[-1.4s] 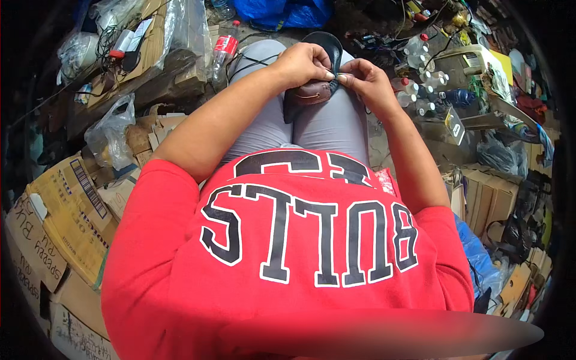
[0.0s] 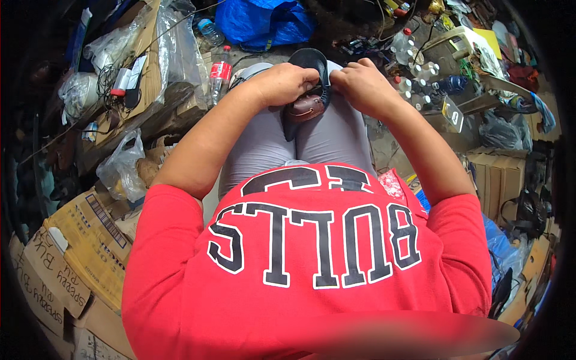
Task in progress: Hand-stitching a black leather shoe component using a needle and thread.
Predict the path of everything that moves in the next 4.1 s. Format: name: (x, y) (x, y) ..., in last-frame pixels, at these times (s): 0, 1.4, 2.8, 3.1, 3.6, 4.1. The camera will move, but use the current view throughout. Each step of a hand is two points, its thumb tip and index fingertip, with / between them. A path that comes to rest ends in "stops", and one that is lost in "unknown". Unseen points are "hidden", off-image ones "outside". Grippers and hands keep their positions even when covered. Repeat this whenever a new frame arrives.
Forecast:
black thread: (245, 76) (262, 77) (273, 89) (342, 92) (339, 93) (274, 90)
left hand: (308, 87)/(308, 83) (197, 86)/(201, 68) (270, 72)/(268, 47) (322, 87)/(317, 73) (324, 84)/(320, 80) (317, 90)/(326, 85)
right hand: (340, 87)/(340, 86) (408, 103)/(406, 87) (388, 85)/(383, 79) (344, 81)/(341, 77) (339, 88)/(334, 85) (346, 93)/(333, 88)

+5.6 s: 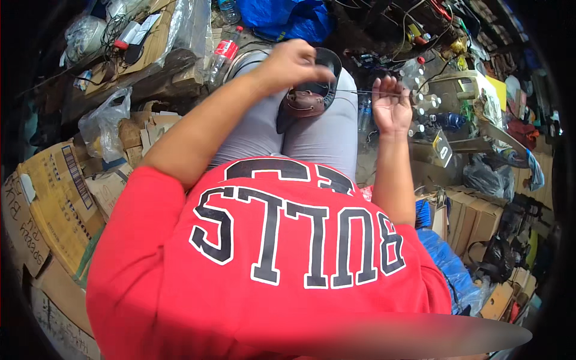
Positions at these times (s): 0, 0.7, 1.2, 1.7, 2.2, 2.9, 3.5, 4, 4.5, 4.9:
black thread: (351, 91) (300, 71) (271, 65) (237, 84) (251, 74) (344, 103) (343, 101) (339, 100) stops
left hand: (325, 74)/(316, 65) (228, 12)/(219, 38) (207, 37)/(210, 44) (308, 116)/(312, 96) (336, 82)/(337, 64) (321, 87)/(330, 86) stops
right hand: (410, 87)/(398, 83) (408, 99)/(402, 115) (407, 139)/(406, 130) (331, 84)/(350, 66) (332, 100)/(341, 104) (359, 94)/(352, 85) (347, 94)/(342, 87) (343, 99)/(338, 93) (345, 96)/(339, 90) (340, 103)/(335, 94)

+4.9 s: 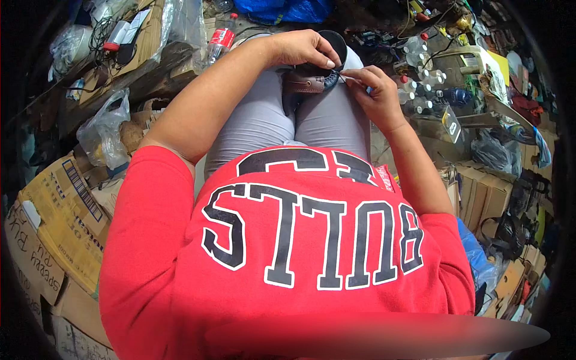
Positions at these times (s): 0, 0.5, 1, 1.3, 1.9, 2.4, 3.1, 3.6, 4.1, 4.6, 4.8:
black and brown leather shoe: (313, 74) (314, 75) (314, 73) (314, 71) (315, 66) (315, 66) (328, 64) (331, 68) (324, 81) (319, 76) (319, 76)
metal sewing needle: (340, 74) (336, 70) (336, 69) (337, 68) hidden hidden hidden hidden (354, 88) (348, 88) (347, 88)
black thread: (349, 81) hidden hidden hidden (353, 72) (299, 56) (243, 76) (243, 76) (257, 66) (344, 91) (345, 92)
left hand: (333, 68)/(337, 67) (330, 70)/(338, 68) (327, 63)/(341, 56) (329, 63)/(341, 51) (279, 43)/(281, 36) (237, 6)/(234, 24) (321, 94)/(318, 74) (326, 87)/(328, 70) (345, 71)/(344, 54) (339, 71)/(345, 63) (337, 72)/(342, 67)
right hand: (351, 84)/(345, 74) (358, 80)/(347, 76) (352, 68)/(341, 66) (345, 74)/(342, 69) (420, 67)/(412, 62) (373, 98)/(379, 104) (349, 60)/(350, 41) (349, 69)/(360, 62) (364, 99)/(372, 104) (360, 94)/(356, 84) (361, 93)/(355, 85)

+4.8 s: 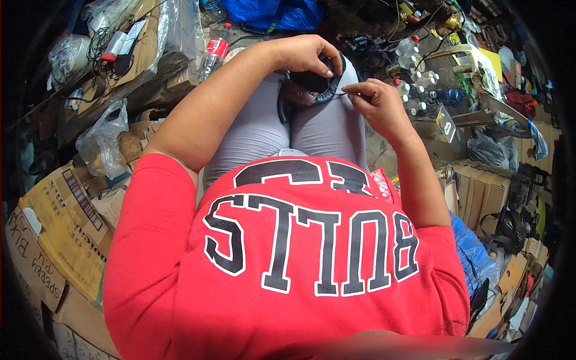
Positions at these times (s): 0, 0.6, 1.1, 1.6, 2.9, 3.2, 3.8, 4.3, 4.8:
metal sewing needle: (339, 94) (337, 88) (333, 84) (328, 85) (329, 85) (331, 86) (327, 82) (326, 83) (347, 89)
black thread: (337, 97) (339, 95) (315, 82) (295, 71) (247, 59) (246, 58) (246, 55) (246, 59) (330, 85)
left hand: (329, 78)/(334, 73) (328, 81)/(338, 75) (309, 74)/(323, 51) (254, 51)/(264, 47) (310, 83)/(317, 80) (306, 84)/(311, 82) (306, 78)/(313, 72) (315, 82)/(314, 76) (306, 79)/(304, 76)
right hand: (353, 97)/(347, 90) (352, 95)/(344, 85) (341, 92)/(339, 84) (344, 106)/(334, 91) (353, 98)/(335, 86) (344, 99)/(336, 86) (340, 94)/(333, 82) (332, 85)/(331, 80) (349, 98)/(354, 93)

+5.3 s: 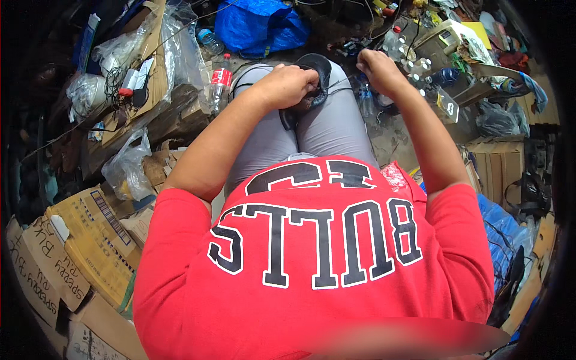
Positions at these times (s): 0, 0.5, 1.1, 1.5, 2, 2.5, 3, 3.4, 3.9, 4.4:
black and brown leather shoe: (311, 85) (304, 87) (301, 87) (301, 87) (301, 87) (301, 87) (302, 91) (302, 92) (298, 96) (305, 89)
black thread: (340, 85) (318, 88) (248, 92) (272, 73) (305, 90) (282, 87) (337, 97) (335, 99) (313, 92) (292, 86)
left hand: (310, 87)/(310, 85) (297, 89)/(296, 86) (326, 109)/(319, 117) unknown
right hand: (358, 64)/(363, 63) (339, 90)/(336, 90) (349, 58)/(339, 70) (485, 136)/(487, 134) (342, 100)/(343, 105) (383, 93)/(377, 81) (338, 90)/(334, 87) (336, 98)/(329, 92) (325, 90)/(322, 86) (349, 81)/(354, 82)

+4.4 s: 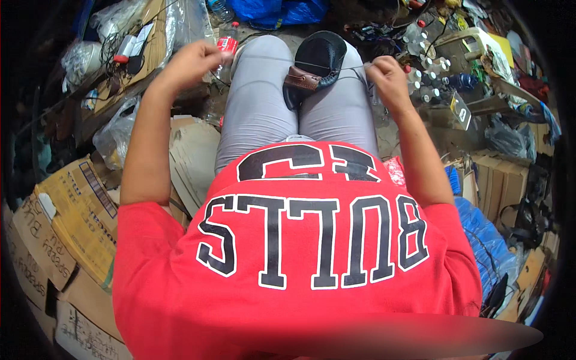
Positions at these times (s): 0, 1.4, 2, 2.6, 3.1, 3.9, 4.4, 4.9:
metal sewing needle: hidden hidden (351, 76) (342, 75) (339, 70) (331, 68) (329, 67) (333, 69)
black thread: (301, 63) (252, 61) (255, 57) (342, 79) (342, 76) (313, 61) (318, 63) (244, 67)
left hand: (226, 56)/(221, 64) (322, 85)/(321, 73) (340, 59)/(337, 46) (328, 62)/(336, 58) (331, 61)/(339, 60) (303, 45)/(317, 39) (304, 65)/(311, 61) (311, 65)/(320, 63)
right hand: (365, 67)/(370, 69) (331, 54)/(347, 48) (357, 83)/(369, 91) (358, 78)/(349, 72) (355, 77)/(345, 68) (345, 79)/(340, 70) (347, 88)/(336, 74) (351, 72)/(339, 68)

